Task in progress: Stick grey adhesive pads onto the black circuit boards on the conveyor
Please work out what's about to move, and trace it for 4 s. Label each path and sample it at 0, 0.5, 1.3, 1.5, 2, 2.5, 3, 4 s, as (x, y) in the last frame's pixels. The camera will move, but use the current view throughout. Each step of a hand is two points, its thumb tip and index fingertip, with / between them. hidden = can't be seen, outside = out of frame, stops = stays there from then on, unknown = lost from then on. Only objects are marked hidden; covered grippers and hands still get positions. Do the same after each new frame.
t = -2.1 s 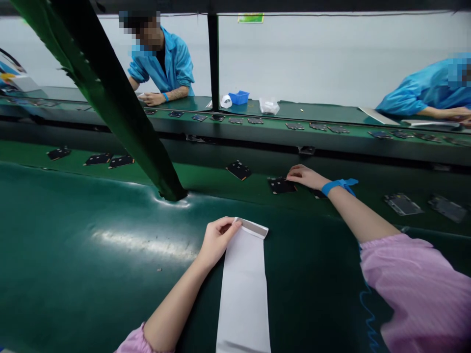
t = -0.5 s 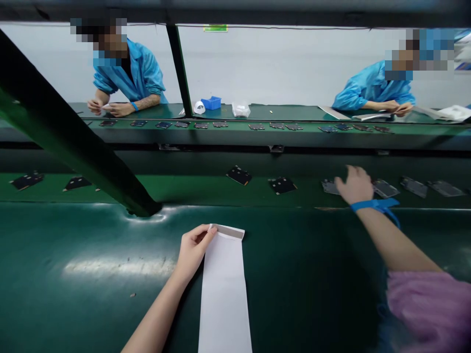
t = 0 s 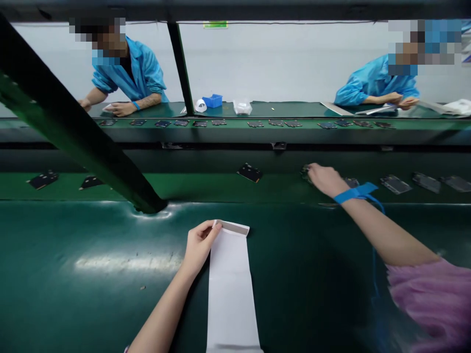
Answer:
white backing sheet with grey adhesive pads: (232, 287) (232, 284) (230, 274) (224, 276) (223, 280) (225, 285) (237, 288) (229, 292)
black circuit board: (308, 174) (310, 178) (318, 191) stops
left hand: (222, 225)/(223, 227) (218, 222)/(220, 222) (213, 221)/(210, 217) (212, 221)/(210, 222) (213, 224)/(209, 232) (212, 225)/(207, 237) (224, 233)/(220, 228) (221, 230)/(223, 231)

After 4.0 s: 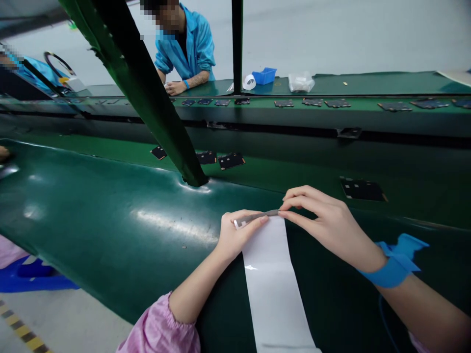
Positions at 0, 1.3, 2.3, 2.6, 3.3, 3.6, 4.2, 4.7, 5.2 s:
white backing sheet with grey adhesive pads: (273, 284) (277, 259) (278, 264) (279, 265) (272, 292) (272, 287) (271, 271) (273, 271) (270, 280)
black circuit board: (363, 189) (363, 189) (447, 195) outside outside stops
right hand: (284, 209)/(283, 215) (410, 187)/(410, 192) (466, 183)/(467, 180) outside (288, 215)/(290, 223) (284, 219)/(289, 225) (315, 162)/(315, 166) (323, 166)/(323, 163) (284, 209)/(284, 213)

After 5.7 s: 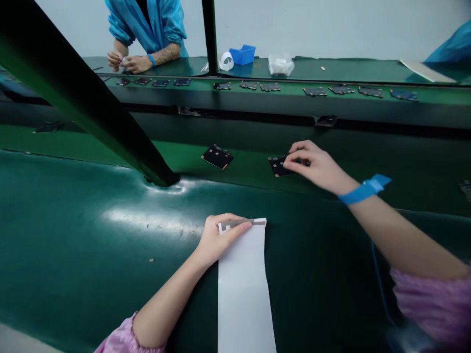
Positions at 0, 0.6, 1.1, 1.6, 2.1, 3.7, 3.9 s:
white backing sheet with grey adhesive pads: (244, 287) (246, 281) (242, 295) (240, 291) (242, 284) (248, 261) (250, 259)
black circuit board: (281, 163) (281, 163) (281, 163) (281, 163) (281, 163) (464, 177) hidden
right hand: (281, 167)/(284, 171) (298, 160)/(302, 162) (256, 211)/(260, 215) (252, 215)/(254, 223) (271, 162)/(275, 169) outside (413, 172)/(431, 164)

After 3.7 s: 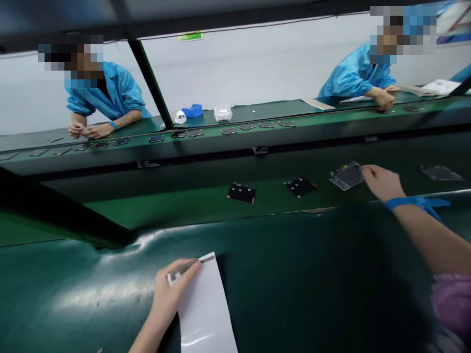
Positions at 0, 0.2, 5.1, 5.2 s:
white backing sheet with grey adhesive pads: (204, 307) (205, 304) (203, 329) (201, 352)
left hand: (200, 262)/(199, 269) (201, 262)/(199, 269) (205, 274)/(208, 263) (204, 271)/(207, 263)
right hand: (362, 171)/(356, 171) (320, 179)/(330, 170) (213, 267)/(220, 257) (207, 271)/(213, 264)

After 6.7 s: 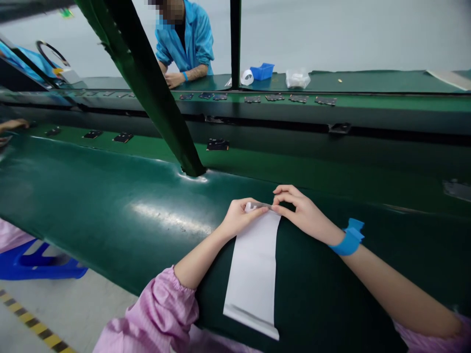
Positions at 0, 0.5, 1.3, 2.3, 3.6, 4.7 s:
white backing sheet with grey adhesive pads: (254, 270) (252, 255) (253, 231) (257, 228) (253, 253) (254, 248)
black circuit board: (217, 144) (217, 144) (217, 144) (231, 139) (330, 170) (330, 170)
right hand: (271, 205)/(274, 210) (248, 160)/(252, 163) (243, 145)/(244, 147) (244, 154)/(243, 129) (265, 200)/(264, 203) (266, 199)/(270, 207)

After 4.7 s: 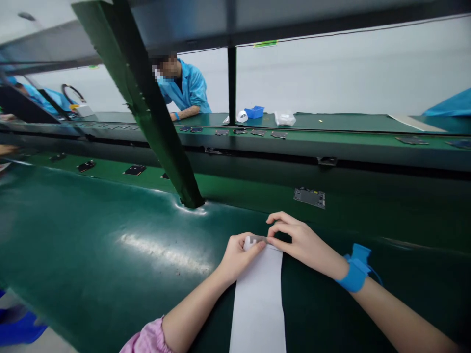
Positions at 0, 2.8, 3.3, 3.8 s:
white backing sheet with grey adhesive pads: (259, 297) (426, 344) hidden hidden
right hand: (269, 235)/(273, 244) outside/(469, 234) unknown

